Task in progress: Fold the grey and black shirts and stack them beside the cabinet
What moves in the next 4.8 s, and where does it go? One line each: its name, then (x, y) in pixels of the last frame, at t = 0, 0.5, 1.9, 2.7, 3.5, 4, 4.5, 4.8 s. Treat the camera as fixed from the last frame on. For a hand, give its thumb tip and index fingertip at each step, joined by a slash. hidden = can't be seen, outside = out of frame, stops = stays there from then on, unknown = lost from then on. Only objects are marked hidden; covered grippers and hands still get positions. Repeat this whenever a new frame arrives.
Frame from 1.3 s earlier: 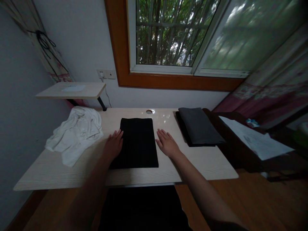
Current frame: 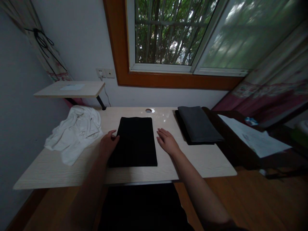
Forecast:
black shirt: (134, 141) (134, 141) (134, 141) (135, 141) (141, 143) stops
left hand: (118, 136)/(116, 131) (118, 136)/(116, 130) (117, 136)/(117, 131) (118, 136)/(118, 132) (122, 140)/(124, 138) (122, 138)/(124, 136) (124, 128)/(124, 124) (125, 122)/(124, 119)

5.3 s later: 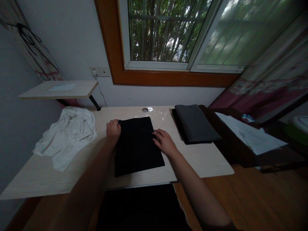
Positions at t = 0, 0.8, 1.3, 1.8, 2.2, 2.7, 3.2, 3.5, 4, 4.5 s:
black shirt: (137, 144) (136, 144) (136, 145) (142, 149) (141, 149) (141, 149) (141, 148) (140, 149) (141, 151) (140, 148)
left hand: (119, 125)/(119, 121) (133, 131)/(130, 123) (129, 129)/(127, 123) (133, 132)/(132, 124) (129, 131)/(129, 124) (117, 138)/(117, 132) (124, 144)/(117, 133) (127, 141)/(120, 131) (129, 146)/(124, 132) (127, 142)/(122, 129)
right hand: (154, 140)/(152, 133) (154, 142)/(150, 135) (152, 136)/(148, 130) (143, 132)/(145, 123) (154, 131)/(156, 124) (162, 142)/(160, 135) (157, 144)/(159, 134) (155, 144)/(155, 134) (153, 147)/(151, 140) (155, 143)/(153, 139)

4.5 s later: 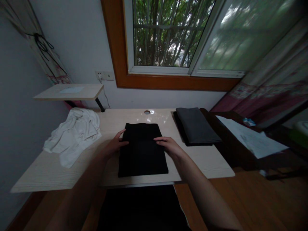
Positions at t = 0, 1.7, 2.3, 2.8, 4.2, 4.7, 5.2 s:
black shirt: (142, 148) (137, 140) (137, 151) (137, 146) stops
left hand: (130, 142)/(126, 130) (123, 142)/(118, 129) (124, 155)/(126, 136) (123, 141)/(122, 131) (123, 142)/(118, 132) (123, 140)/(120, 133) (119, 139)/(116, 133)
right hand: (157, 143)/(154, 140) (153, 144)/(151, 133) (155, 150)/(149, 141) (152, 142)/(150, 135) (152, 138)/(151, 132) (154, 139)/(150, 133) (152, 133)/(152, 129)

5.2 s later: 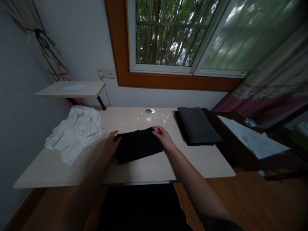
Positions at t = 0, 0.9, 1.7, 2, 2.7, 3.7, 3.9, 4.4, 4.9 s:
left hand: (120, 138)/(118, 131) (137, 145)/(137, 136) (130, 140)/(130, 133) (123, 135)/(124, 130) (121, 135)/(122, 130) (121, 136)/(120, 134) (122, 137)/(121, 136) stops
right hand: (154, 132)/(153, 128) (139, 141)/(136, 134) (146, 136)/(144, 128) (153, 137)/(151, 130) (155, 136)/(153, 133) (154, 137)/(153, 129) (154, 137)/(153, 131) (155, 137)/(153, 134) (156, 137)/(155, 136)

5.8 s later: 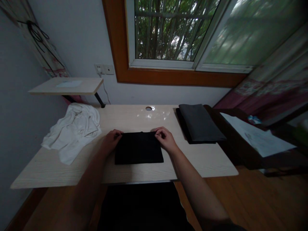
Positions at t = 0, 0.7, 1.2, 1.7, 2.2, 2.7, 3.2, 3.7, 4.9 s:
black shirt: (139, 148) (139, 147) (139, 147) (139, 147) (139, 147) (139, 147) (139, 147) (141, 141) (141, 142)
left hand: (121, 136)/(121, 136) (121, 134)/(120, 135) (120, 133)/(119, 135) (120, 133)/(119, 135) (120, 133)/(119, 135) (120, 133)/(120, 134) (120, 133)/(120, 134) (120, 132)/(120, 131) (124, 135)/(122, 129)
right hand: (156, 135)/(157, 136) (157, 134)/(157, 134) (158, 132)/(158, 132) (157, 132)/(156, 133) (157, 132)/(155, 133) (159, 132)/(156, 132) (153, 139)/(151, 140) (156, 135)/(150, 133) (159, 134)/(156, 126)

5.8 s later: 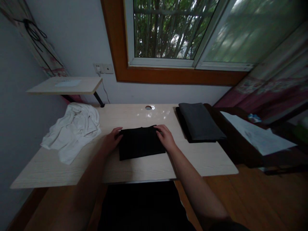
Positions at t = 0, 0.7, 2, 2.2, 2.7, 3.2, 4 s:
left hand: (122, 135)/(122, 128) (121, 134)/(121, 127) (122, 134)/(123, 129) (122, 134)/(122, 129) (121, 133)/(122, 129) (122, 133)/(123, 131) (132, 138)/(135, 132)
right hand: (158, 131)/(154, 127) (158, 130)/(155, 127) (159, 130)/(156, 128) (159, 131)/(156, 129) (160, 132)/(155, 131) (153, 133)/(147, 128) (134, 146)/(135, 135)

